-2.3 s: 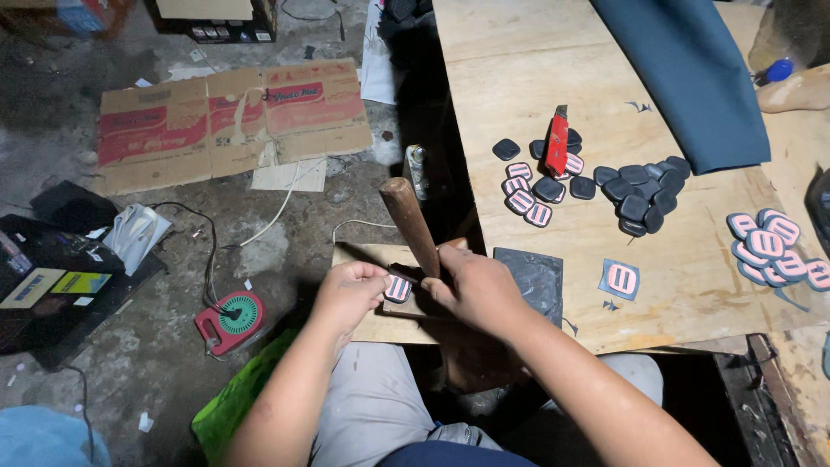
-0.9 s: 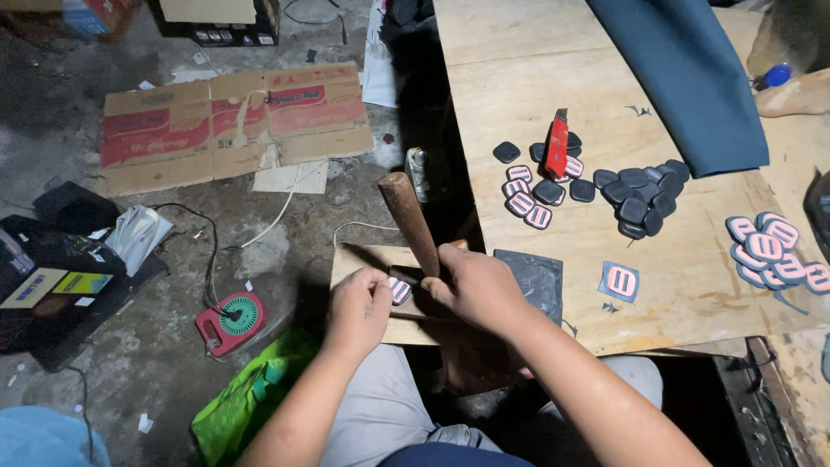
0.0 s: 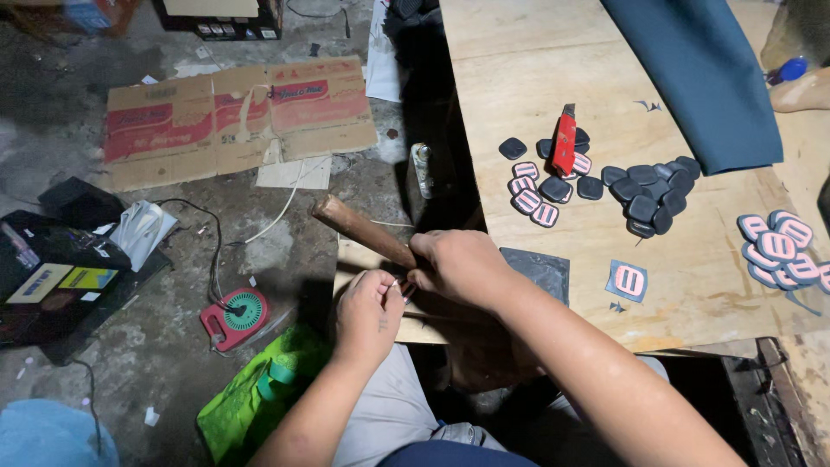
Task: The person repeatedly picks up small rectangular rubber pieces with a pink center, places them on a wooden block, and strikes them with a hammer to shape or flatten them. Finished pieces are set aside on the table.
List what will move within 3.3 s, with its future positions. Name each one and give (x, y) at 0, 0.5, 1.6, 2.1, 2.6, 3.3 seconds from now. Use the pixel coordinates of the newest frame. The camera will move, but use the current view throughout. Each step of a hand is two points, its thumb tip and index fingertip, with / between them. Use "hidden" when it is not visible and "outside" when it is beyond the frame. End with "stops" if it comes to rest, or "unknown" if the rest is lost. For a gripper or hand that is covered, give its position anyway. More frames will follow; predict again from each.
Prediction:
wooden-handled hammer: (383, 241) (493, 243) (515, 346) (504, 325) stops
rubber piece with pink center: (402, 289) (404, 289) (463, 313) (466, 312) (460, 306) (460, 317)
left hand: (396, 288)/(391, 284) (395, 291)/(390, 279) (465, 337)/(467, 318) (458, 336)/(461, 322) (465, 334)/(462, 322) (467, 333)/(457, 303)
right hand: (413, 280)/(424, 257) (472, 290)/(475, 266) (516, 368)/(516, 331) (497, 344)/(500, 302) (506, 350)/(506, 311) (501, 349)/(499, 315)

